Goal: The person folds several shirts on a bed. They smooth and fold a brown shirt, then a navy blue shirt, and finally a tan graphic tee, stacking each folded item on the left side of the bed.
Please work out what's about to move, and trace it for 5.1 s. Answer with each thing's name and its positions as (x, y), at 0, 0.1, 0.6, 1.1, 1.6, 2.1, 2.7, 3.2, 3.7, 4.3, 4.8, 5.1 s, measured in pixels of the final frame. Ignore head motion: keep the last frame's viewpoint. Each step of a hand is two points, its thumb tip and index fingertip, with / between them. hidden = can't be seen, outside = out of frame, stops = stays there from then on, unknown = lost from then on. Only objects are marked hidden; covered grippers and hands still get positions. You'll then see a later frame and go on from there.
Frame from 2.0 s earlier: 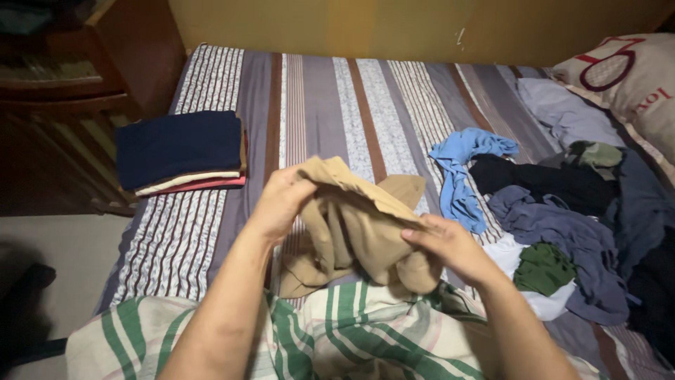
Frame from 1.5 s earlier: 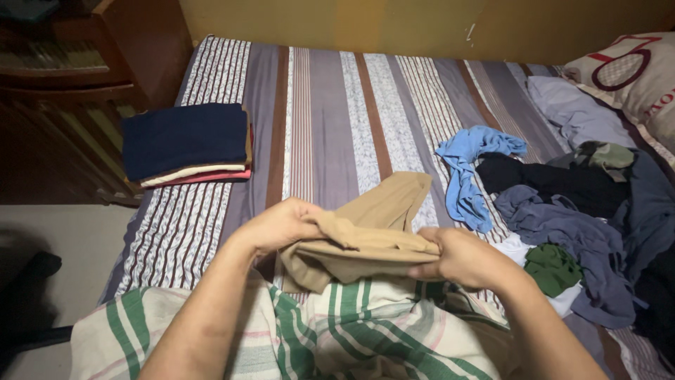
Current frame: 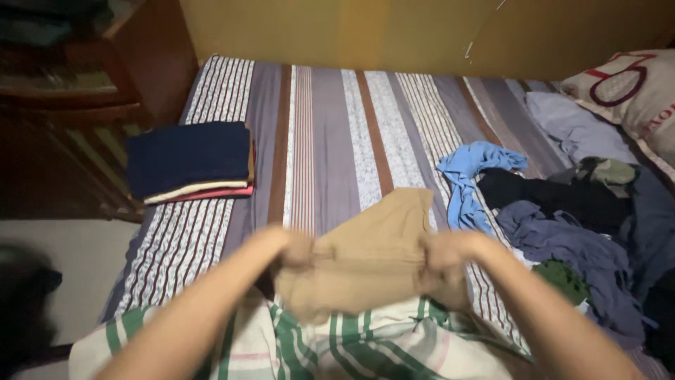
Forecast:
tan graphic tee: (371, 259) (365, 216) (373, 105) (358, 193) (359, 198) (362, 203) (361, 204) (359, 208) (365, 214) (365, 215) (366, 219) (367, 200)
left hand: (315, 265)/(305, 250) (307, 155)/(307, 149) (304, 136)/(306, 123) (303, 262)/(316, 255) (300, 273)/(303, 269) (314, 266)/(305, 263) (301, 237)/(283, 237) (291, 287)/(289, 280) (306, 187)/(290, 191) (307, 128)/(288, 129) (295, 114)/(289, 120) (278, 91)/(271, 94)
right hand: (430, 271)/(427, 258) (429, 185)/(437, 184) (453, 143)/(450, 128) (425, 257)/(417, 243) (437, 275)/(428, 263) (434, 286)/(438, 287) (423, 254)/(449, 246) (431, 298)/(438, 299) (442, 223)/(441, 225) (432, 146)/(453, 142) (434, 134)/(439, 141) (436, 106)/(444, 110)

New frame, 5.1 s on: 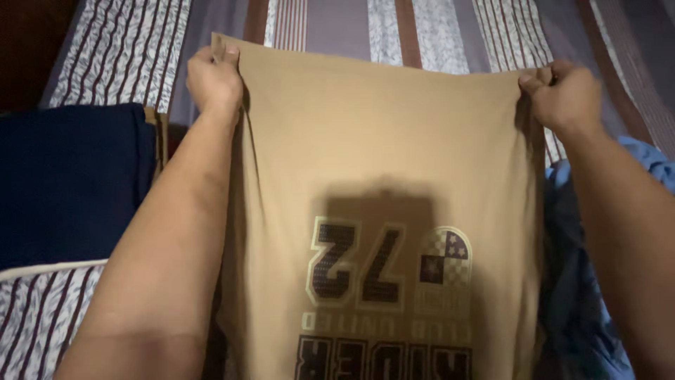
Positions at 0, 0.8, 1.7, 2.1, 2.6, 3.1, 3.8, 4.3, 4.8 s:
tan graphic tee: (382, 245) (374, 233) (370, 231) (369, 244) (360, 260) (353, 289) (358, 307) (350, 317) (354, 311)
left hand: (233, 47)/(224, 51) (277, 75)/(228, 52) (314, 206)/(277, 167) (313, 272)/(280, 232) (298, 332)/(266, 285) outside/(313, 379) outside outside outside
right hand: (522, 81)/(535, 88) (458, 126)/(471, 94) (476, 215)/(493, 189) (469, 288)/(486, 256) (462, 357)/(462, 307) outside outside outside outside

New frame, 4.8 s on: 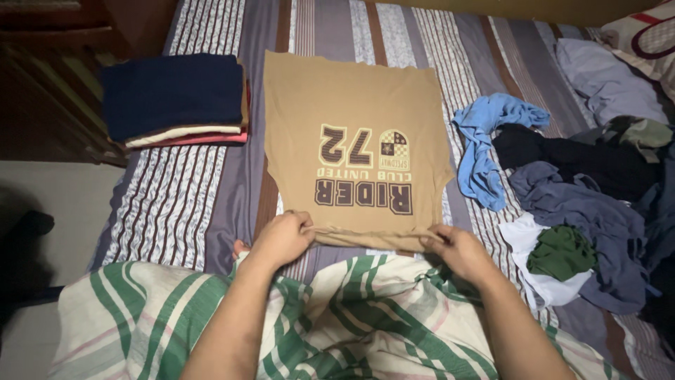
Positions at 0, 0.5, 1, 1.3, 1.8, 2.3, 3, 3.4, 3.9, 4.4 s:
tan graphic tee: (356, 151) (356, 152) (360, 160) (361, 164) (363, 164) (367, 164) (362, 165) (351, 159) (354, 154) (361, 153)
left hand: (309, 235)/(307, 229) (315, 233)/(314, 232) (344, 234)/(333, 231) (389, 219)/(385, 210) (437, 211)/(434, 186) (405, 231)/(398, 197) (299, 192)/(270, 167) (311, 262)/(293, 247) (304, 209)/(303, 202) (310, 230)/(305, 218)
right hand: (426, 247)/(428, 241) (441, 258)/(434, 255) (452, 221)/(450, 224) (456, 185)/(467, 189) (459, 194)/(467, 198) (465, 198)/(462, 188) (441, 277)/(421, 271) (436, 274)/(429, 260) (445, 232)/(438, 236) (445, 245)/(443, 226)

